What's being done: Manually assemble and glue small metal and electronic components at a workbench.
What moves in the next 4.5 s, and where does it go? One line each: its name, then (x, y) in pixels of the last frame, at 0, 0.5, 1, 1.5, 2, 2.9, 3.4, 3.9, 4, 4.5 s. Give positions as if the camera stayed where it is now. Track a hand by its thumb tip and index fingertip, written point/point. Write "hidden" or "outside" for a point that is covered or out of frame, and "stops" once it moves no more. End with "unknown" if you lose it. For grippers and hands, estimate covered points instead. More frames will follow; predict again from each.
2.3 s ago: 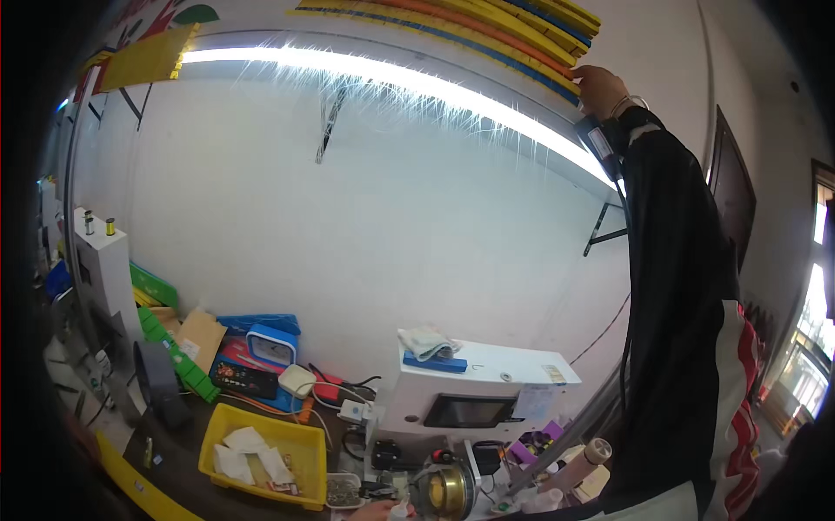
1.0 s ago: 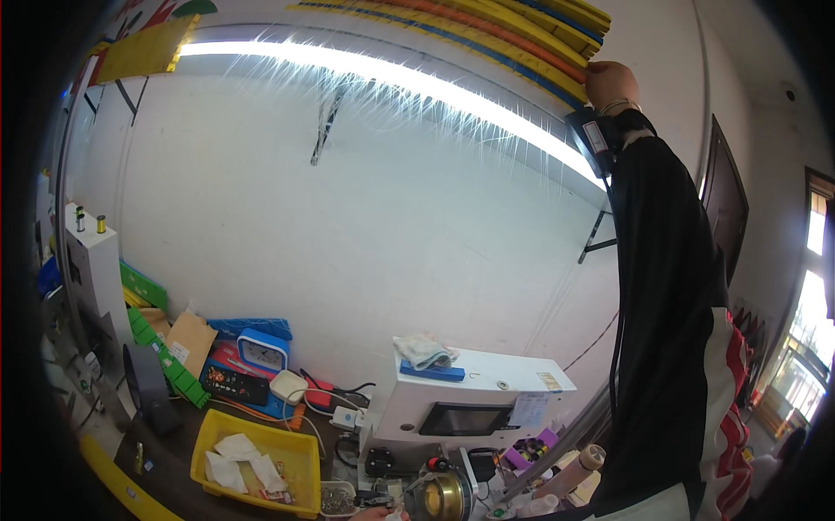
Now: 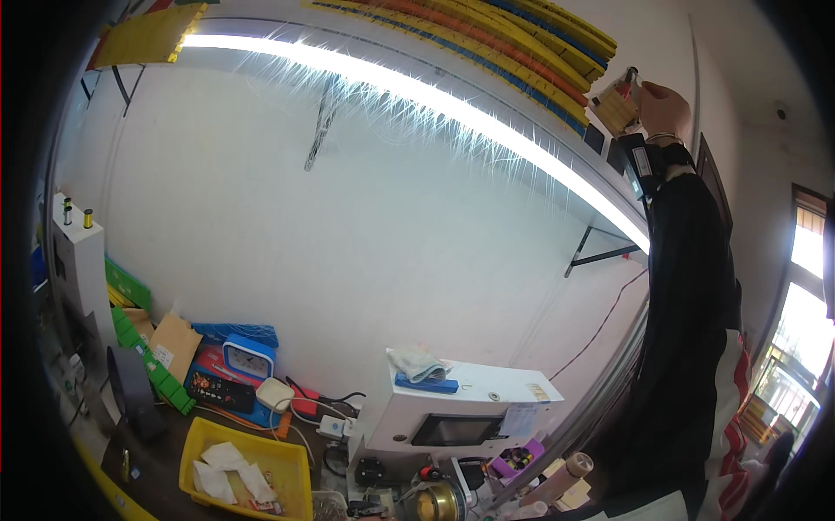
clear plastic tool container: (616, 104) (672, 81) (664, 61) (650, 69) (652, 277) outside outside stops
red lighter: (626, 83) (688, 63) (683, 43) (667, 50) (672, 318) outside outside stops
right hand: (640, 87)/(645, 85) (707, 71)/(705, 64) (703, 49)/(699, 40) (693, 55)/(689, 46) unknown

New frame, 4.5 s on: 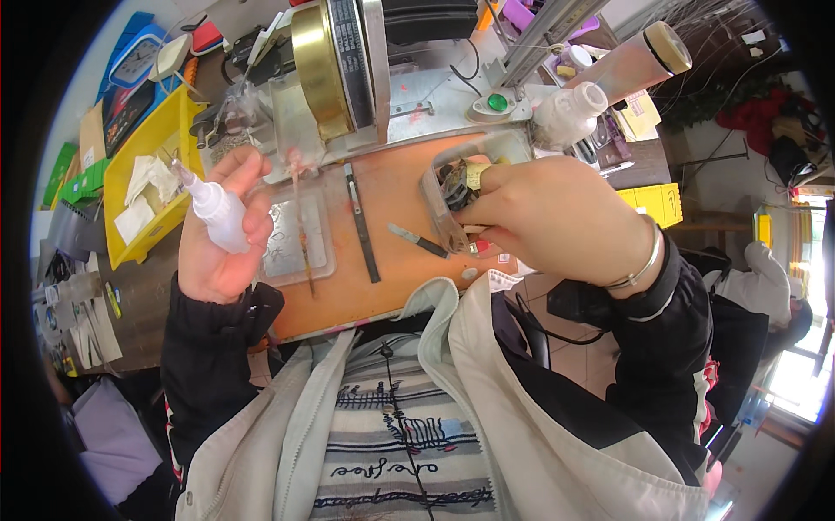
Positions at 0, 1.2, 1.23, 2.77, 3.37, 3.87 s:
white glue bottle with nozzle: (219, 212) (243, 195) (242, 194) (173, 255) (179, 255) (190, 249)
red lighter: (479, 245) (479, 245) (479, 245) (479, 245) (479, 245) (456, 232)
black thread snips: hidden hidden hidden (527, 161) (507, 149) (455, 173)
left hand: (240, 168)/(253, 153) (252, 168)/(263, 152) (252, 168)/(262, 151) (203, 185)/(217, 173) (204, 188)/(219, 170) (215, 184)/(226, 174)
right hand: (497, 231)/(492, 223) (519, 215)/(530, 198) (518, 219)/(528, 201) (552, 191)/(555, 144) (538, 174)/(552, 163) (490, 233)/(490, 209)

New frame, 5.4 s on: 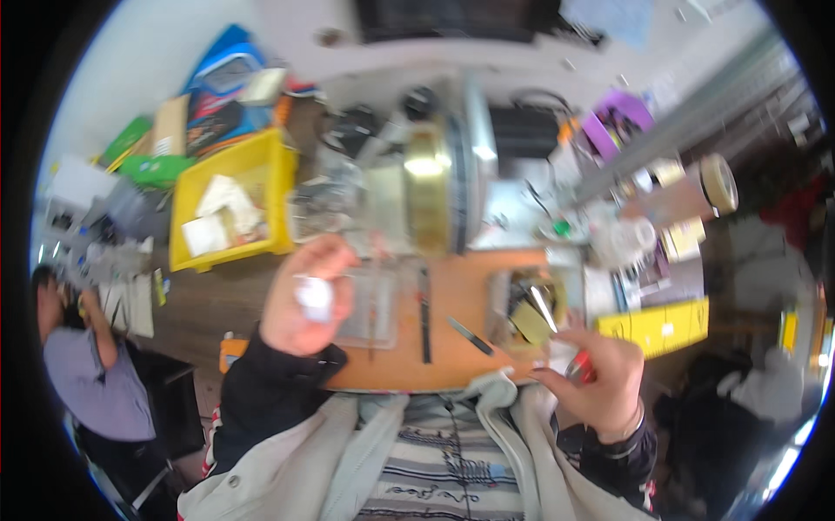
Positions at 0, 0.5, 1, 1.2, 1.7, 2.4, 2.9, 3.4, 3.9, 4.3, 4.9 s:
clear plastic tool container: (526, 310) (539, 318) outside hidden (182, 112) (207, 111) stops
white glue bottle with nozzle: (313, 296) (351, 290) (414, 268) (420, 252) hidden hidden (391, 278) (366, 320) (355, 317) stops
red lighter: (581, 365) (580, 374) hidden hidden (167, 96) (195, 112) (59, 200) (476, 390) (457, 373) stops
small metal hook with red wrapping: hidden hidden hidden hidden hidden hidden hidden (361, 249) (343, 243) (347, 243) (351, 244)
left hand: (340, 251)/(342, 252) (359, 250)/(366, 248) (403, 238)/(411, 233) (399, 223)/(406, 219) (416, 227)/(423, 227) (358, 239)/(370, 239) (381, 235)/(384, 230) (353, 257)/(351, 249) (333, 250)/(327, 243) (336, 249)/(332, 244) (340, 251)/(337, 244)
right hand: (553, 369)/(572, 336) (582, 370)/(575, 362) unknown

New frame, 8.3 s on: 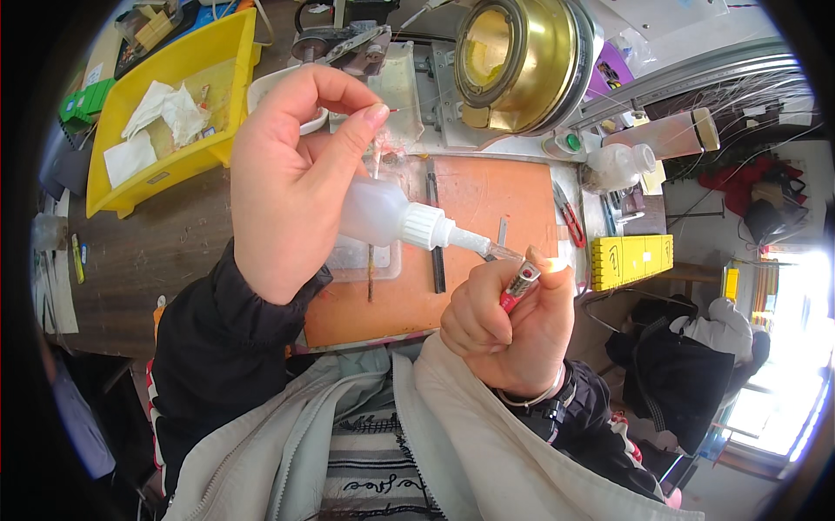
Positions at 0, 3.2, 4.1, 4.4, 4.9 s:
white glue bottle with nozzle: (397, 219) (403, 211) (526, 213) (619, 231) (607, 222)
small metal hook with red wrapping: (394, 109) (399, 106) (404, 115) (409, 134) (401, 129)
left hand: (380, 113)/(373, 106) (389, 112)/(378, 105) (379, 133)/(376, 115) (358, 148)/(366, 128) (353, 161)/(373, 133)
right hand: (545, 247)/(509, 331) (784, 357)/(775, 366) (543, 229)/(529, 182) (637, 252)/(611, 188) (590, 280)/(606, 212)

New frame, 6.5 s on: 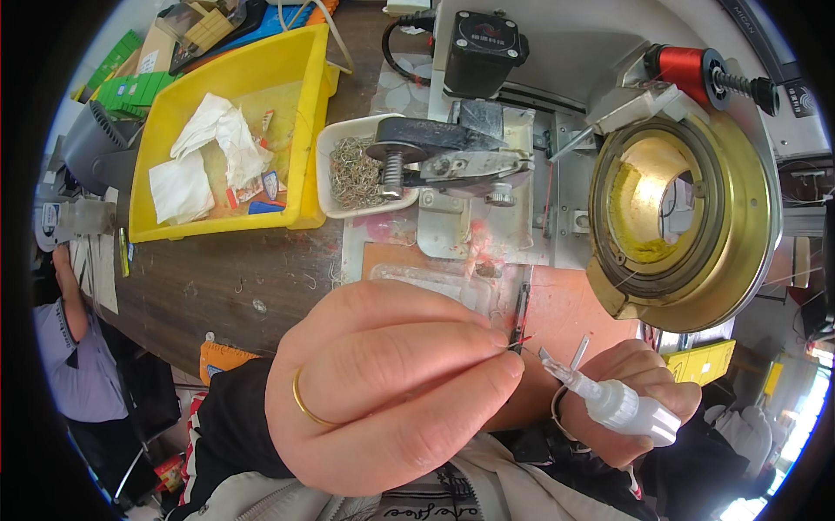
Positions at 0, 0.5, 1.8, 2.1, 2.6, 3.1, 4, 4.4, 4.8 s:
white glue bottle with nozzle: (624, 408) (626, 407) (623, 421) (622, 418) (672, 418) (717, 422) (687, 437) (700, 430) (708, 412)
small metal hook with red wrapping: (527, 338) (529, 339) (529, 333) (526, 330) (518, 324) (532, 336) (544, 348) (540, 344) (528, 333)
right hand: (635, 447)/(643, 396) (639, 452)/(644, 395) (625, 476)/(647, 407) (620, 474)/(646, 404) (684, 472)/(697, 414) (737, 485)/(758, 383) (705, 497)/(733, 405) (737, 477)/(739, 401) (759, 456)/(733, 392)

